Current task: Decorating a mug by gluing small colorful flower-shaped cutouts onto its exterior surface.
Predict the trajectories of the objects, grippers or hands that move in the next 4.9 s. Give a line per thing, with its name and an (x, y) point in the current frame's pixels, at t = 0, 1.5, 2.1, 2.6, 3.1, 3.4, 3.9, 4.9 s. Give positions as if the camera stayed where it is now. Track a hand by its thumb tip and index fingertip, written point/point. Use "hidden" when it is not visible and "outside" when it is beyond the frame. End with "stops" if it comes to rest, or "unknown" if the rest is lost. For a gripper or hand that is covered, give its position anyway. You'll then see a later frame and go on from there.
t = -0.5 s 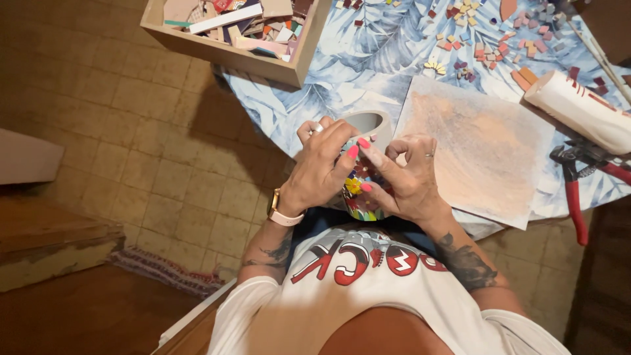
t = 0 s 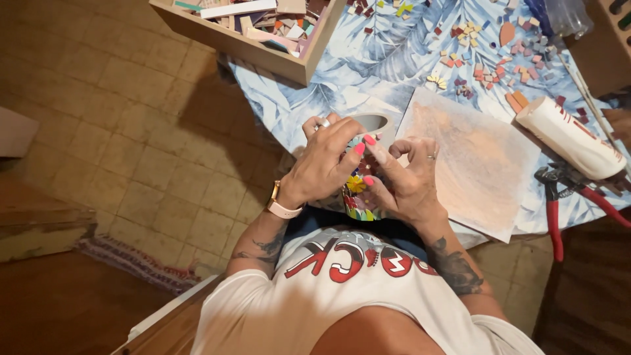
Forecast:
right hand: (364, 180)/(367, 140) (377, 139)/(376, 129) (376, 140)/(377, 133) (375, 141)/(376, 134) (378, 140)/(379, 137) (379, 140)/(379, 138) (380, 140)/(378, 138) (411, 147)/(402, 139)

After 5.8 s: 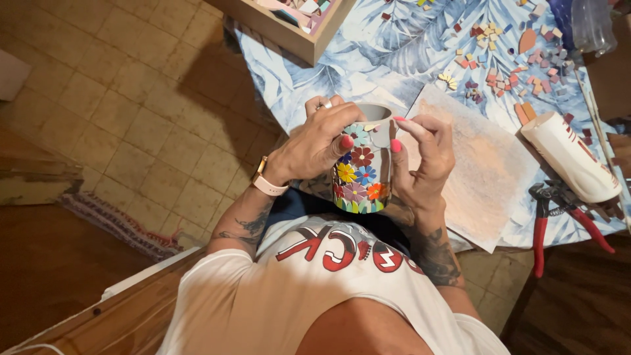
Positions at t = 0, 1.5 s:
grey mug with flower mosaic: (364, 159) (347, 109)
small cream petal tile: (370, 127) (340, 71)
left hand: (347, 147)/(368, 131) (330, 78)/(345, 73)
right hand: (396, 141)/(402, 121) (369, 143)/(381, 101)

